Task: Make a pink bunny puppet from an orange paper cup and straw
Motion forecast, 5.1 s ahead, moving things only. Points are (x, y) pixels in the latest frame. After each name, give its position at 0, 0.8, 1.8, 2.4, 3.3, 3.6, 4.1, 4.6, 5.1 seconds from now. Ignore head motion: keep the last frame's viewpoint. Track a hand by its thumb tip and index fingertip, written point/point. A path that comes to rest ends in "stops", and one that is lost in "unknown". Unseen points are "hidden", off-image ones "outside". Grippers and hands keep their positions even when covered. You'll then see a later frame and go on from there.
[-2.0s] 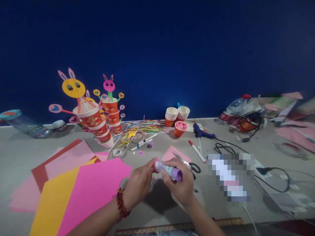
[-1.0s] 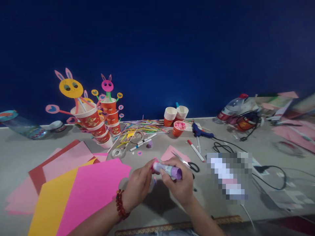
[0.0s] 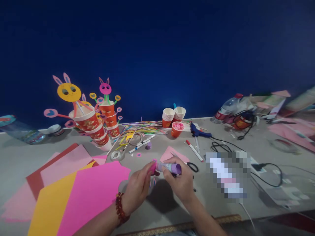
purple glue stick: (168, 168) (168, 169) (168, 171) (164, 174) (167, 170) (168, 168) (167, 170) (178, 165) (184, 158)
round pink paper bunny face: (153, 168) (152, 169) (152, 168) (151, 171) (153, 170) (153, 170) (152, 170) (150, 165) (142, 159)
left hand: (150, 174)/(156, 162) (150, 174)/(156, 163) (149, 173)/(156, 163) (150, 174)/(156, 163) (150, 174)/(156, 163) (151, 174)/(157, 164) (150, 174)/(156, 163) (148, 170)/(153, 162) (141, 158)/(142, 158)
right hand: (164, 165)/(164, 165) (164, 166)/(164, 167) (161, 166)/(162, 167) (159, 172)/(160, 170) (161, 168)/(161, 168) (162, 167)/(163, 166) (161, 168)/(162, 167) (172, 161)/(173, 161) (183, 157)/(181, 152)

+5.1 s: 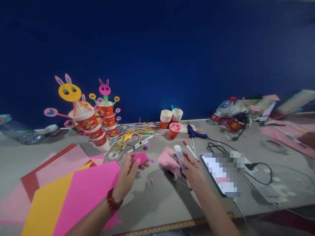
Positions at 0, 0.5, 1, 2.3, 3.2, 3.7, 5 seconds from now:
purple glue stick: (180, 157) (168, 152) (164, 161) (161, 146) (160, 140) stops
purple glue stick cap: (146, 147) (148, 149) (151, 151) (162, 139) (161, 135) stops
round pink paper bunny face: (140, 159) (149, 150) (142, 149) (137, 159) (140, 163) (149, 164) (143, 169)
left hand: (139, 158)/(141, 158) (152, 151)/(148, 149) (143, 148)/(143, 146) (139, 157)/(141, 157) (142, 162)/(139, 162) (146, 170)/(149, 167) (142, 167)/(139, 170)
right hand: (180, 157)/(178, 152) (168, 151)/(166, 149) (163, 163)/(160, 158) (160, 151)/(160, 146) (153, 172)/(152, 171) (150, 171)/(148, 168) (156, 182)/(153, 180)

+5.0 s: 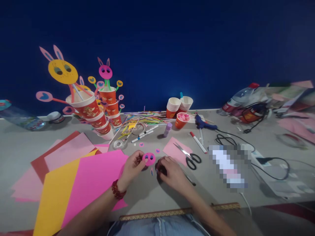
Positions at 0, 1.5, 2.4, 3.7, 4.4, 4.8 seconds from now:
round pink paper bunny face: (149, 159) (154, 170) (154, 170) (155, 170) (145, 159) (146, 160)
small pink paper bunny ear: (158, 171) (160, 161) (160, 162) (160, 161) (148, 150) (149, 151)
left hand: (148, 158)/(145, 160) (154, 168)/(150, 171) (154, 168)/(150, 171) (154, 167)/(150, 171) (144, 156)/(141, 159) (144, 158)/(141, 161)
right hand: (162, 171)/(159, 169) (161, 161)/(162, 161) (161, 163)/(160, 160) (159, 164)/(159, 157) (153, 173)/(152, 169) (154, 172)/(152, 171)

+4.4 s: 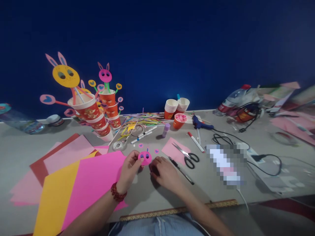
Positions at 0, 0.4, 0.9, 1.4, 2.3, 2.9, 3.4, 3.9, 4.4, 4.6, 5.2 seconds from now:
round pink paper bunny face: (145, 159) (145, 159) (153, 169) stops
small pink paper bunny ear: (148, 150) (148, 151) (160, 160) hidden hidden hidden hidden hidden hidden hidden hidden
small pink paper bunny ear: hidden hidden (157, 152) (153, 160) stops
left hand: (143, 156)/(141, 159) (144, 157)/(141, 160) (153, 166)/(148, 170) stops
right hand: (153, 173)/(152, 169) (154, 172)/(152, 171) (159, 151)/(160, 150) (154, 158)/(155, 157) (153, 158)/(153, 157) (154, 159)/(153, 155) (155, 164)/(151, 154) stops

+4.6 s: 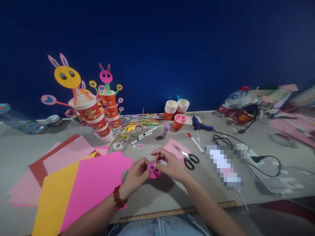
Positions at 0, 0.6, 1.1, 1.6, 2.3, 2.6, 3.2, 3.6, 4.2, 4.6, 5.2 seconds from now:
round pink paper bunny face: (154, 170) (154, 170) (154, 170) (153, 168) (153, 169) (153, 168) (153, 168) (152, 167) (149, 161) stops
small pink paper bunny ear: hidden hidden (160, 160) (159, 162) (158, 160) (158, 160) (158, 160) (157, 159) (152, 152) stops
small pink paper bunny ear: (154, 160) (153, 160) (153, 159) (153, 161) (152, 160) (152, 160) (152, 159) (150, 158) (146, 153) stops
black pen: (189, 180) (189, 180) (189, 180) (189, 180) (189, 180) (189, 180) (189, 180) (189, 180) (189, 180) (189, 180) (178, 168)
left hand: (154, 167)/(150, 170) (154, 168)/(150, 170) (154, 167)/(149, 170) (153, 167)/(150, 170) (153, 167)/(150, 171) (152, 166)/(149, 170) (152, 165)/(149, 169) (152, 164)/(148, 167) (149, 158)/(144, 162) (150, 160)/(146, 163) (148, 159)/(146, 161)
right hand: (153, 165)/(151, 156) (153, 165)/(151, 155) (157, 154)/(155, 151) (152, 168)/(154, 164) (152, 165)/(153, 165) (156, 166)/(157, 160) (157, 163)/(159, 164) (159, 161)/(158, 162) (161, 151)/(160, 162) (153, 161)/(158, 167) (177, 167)/(179, 168)

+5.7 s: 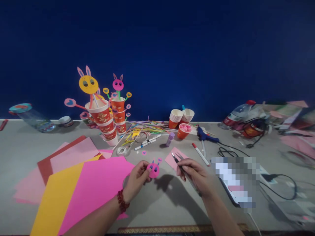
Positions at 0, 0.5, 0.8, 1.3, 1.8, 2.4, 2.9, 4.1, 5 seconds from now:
round pink paper bunny face: (153, 170) (151, 169) (151, 167) (144, 163) (143, 162) (155, 179) (169, 199) (156, 176) (156, 177)
small pink paper bunny ear: (158, 163) (157, 161) (156, 161) (149, 155) (148, 154) (162, 176) (180, 205) hidden hidden
small pink paper bunny ear: (153, 162) (152, 160) (151, 158) (142, 154) (142, 152) (157, 171) (175, 195) hidden hidden
black pen: (186, 174) (177, 157) (175, 162) (174, 170) stops
white marker with black band: (149, 141) (149, 141) (149, 141) hidden hidden (158, 157) (165, 159) (181, 184) (179, 185)
left hand: (153, 167)/(151, 170) (151, 164)/(150, 167) (150, 162)/(149, 167) (140, 160)/(141, 162) (141, 158)/(141, 160) (147, 169)/(151, 171) (165, 191)/(167, 195) (155, 170)/(152, 175) (155, 171)/(153, 177)
right hand: (183, 165)/(177, 163) (170, 159)/(167, 156) (179, 164)/(170, 161) (151, 139)/(149, 140) (148, 135)/(147, 135) (157, 159)/(157, 157) (157, 159)/(160, 163) (170, 178)/(169, 176) (168, 178)/(167, 178)

